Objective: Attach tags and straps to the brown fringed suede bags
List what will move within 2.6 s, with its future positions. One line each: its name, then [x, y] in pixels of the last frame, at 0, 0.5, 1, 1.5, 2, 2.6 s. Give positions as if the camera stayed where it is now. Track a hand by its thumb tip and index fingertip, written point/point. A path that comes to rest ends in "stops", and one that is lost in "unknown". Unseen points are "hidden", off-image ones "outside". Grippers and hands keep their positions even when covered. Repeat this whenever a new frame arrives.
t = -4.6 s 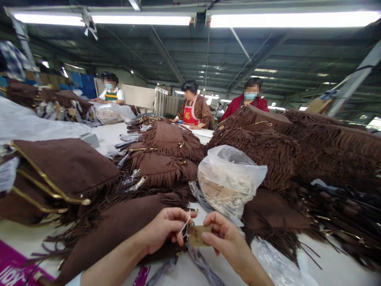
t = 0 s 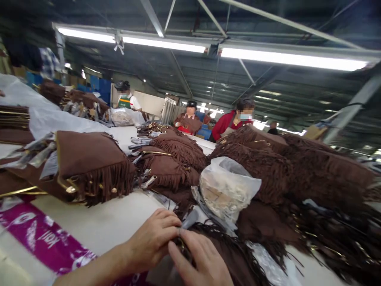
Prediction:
brown fringed suede bag: [214, 261] [183, 234] [177, 231] [171, 228] stops
small clear plastic bag: [268, 264] [268, 264] [268, 264] outside outside outside
left hand: [176, 240]/[181, 244] [143, 219]/[153, 217] unknown
right hand: [186, 251]/[171, 244] outside [288, 279]/[268, 254] outside outside outside

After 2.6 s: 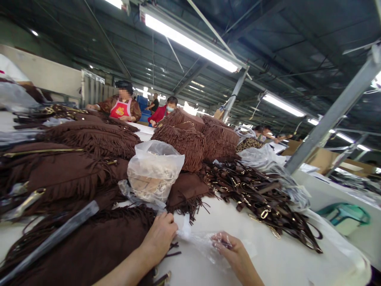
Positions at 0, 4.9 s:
brown fringed suede bag: [86, 253] [57, 240]
left hand: [174, 232]/[175, 237] [85, 189]/[84, 208]
right hand: [214, 243]/[212, 246] [114, 181]/[111, 188]

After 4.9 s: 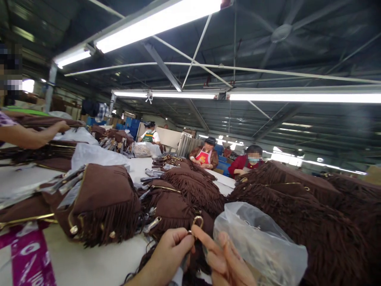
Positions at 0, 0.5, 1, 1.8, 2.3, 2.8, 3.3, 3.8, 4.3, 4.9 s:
brown fringed suede bag: [173, 272] [177, 279] [175, 280] outside outside outside outside outside outside outside
plastic-wrapped strap with gold clasps: [182, 266] [196, 272] [197, 277] outside outside hidden hidden hidden hidden hidden
left hand: [199, 235]/[192, 254] [197, 246]/[188, 262] [197, 258]/[200, 270] [197, 238]/[189, 254] outside outside [172, 267]/[165, 280] [171, 264]/[164, 270] stops
right hand: [225, 243]/[217, 248] [201, 244]/[199, 251] [201, 248]/[203, 228] [206, 245]/[206, 238] [242, 253]/[238, 250] unknown

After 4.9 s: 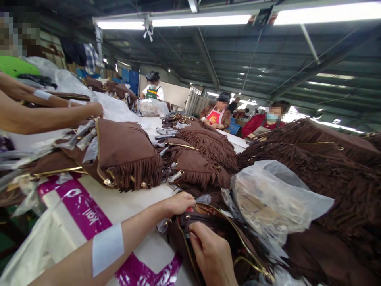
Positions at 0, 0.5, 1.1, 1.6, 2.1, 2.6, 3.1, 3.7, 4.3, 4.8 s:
brown fringed suede bag: [214, 242] [218, 243] [227, 246] [224, 246] [225, 253] [226, 253] [229, 255] [224, 253] [222, 246] [225, 247]
left hand: [197, 205]/[192, 209] [191, 230]/[202, 226] [191, 220]/[196, 220] [193, 231]/[205, 240] [219, 257]/[217, 244] [204, 222]/[203, 232] [215, 235]/[214, 244] [194, 254]/[205, 250] [191, 222]/[193, 222] [193, 231]/[197, 234]
right hand: [194, 232]/[187, 237] [198, 223]/[200, 234] [203, 221]/[203, 241] [247, 209]/[220, 200] [236, 208]/[216, 205] [227, 208]/[211, 216] [225, 208]/[211, 219] [214, 221]/[214, 229] [207, 234]/[212, 246] [198, 228]/[199, 241]

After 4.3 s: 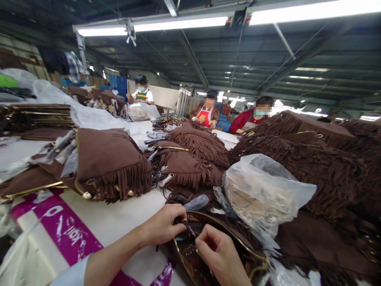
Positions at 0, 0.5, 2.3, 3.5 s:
brown fringed suede bag: [211, 249] [215, 249] [203, 238] [203, 253]
left hand: [182, 227]/[183, 227] [184, 237]/[188, 238] [195, 226]/[191, 224] [191, 234]/[190, 234]
right hand: [197, 238]/[203, 250] [189, 233]/[191, 246] [204, 233]/[204, 220] [200, 229]/[203, 219]

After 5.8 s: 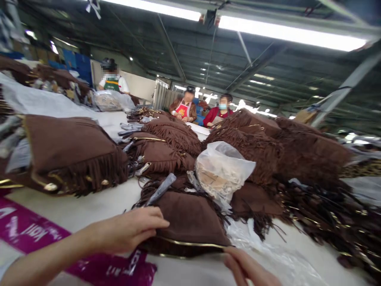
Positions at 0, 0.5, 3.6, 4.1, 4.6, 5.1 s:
brown fringed suede bag: [185, 222] [189, 224] [170, 186] [170, 186] [167, 199] [162, 220]
brown paper tag with string: hidden hidden hidden [232, 160] [219, 146] [130, 223]
left hand: [152, 233]/[170, 233] [129, 228]/[135, 233] unknown

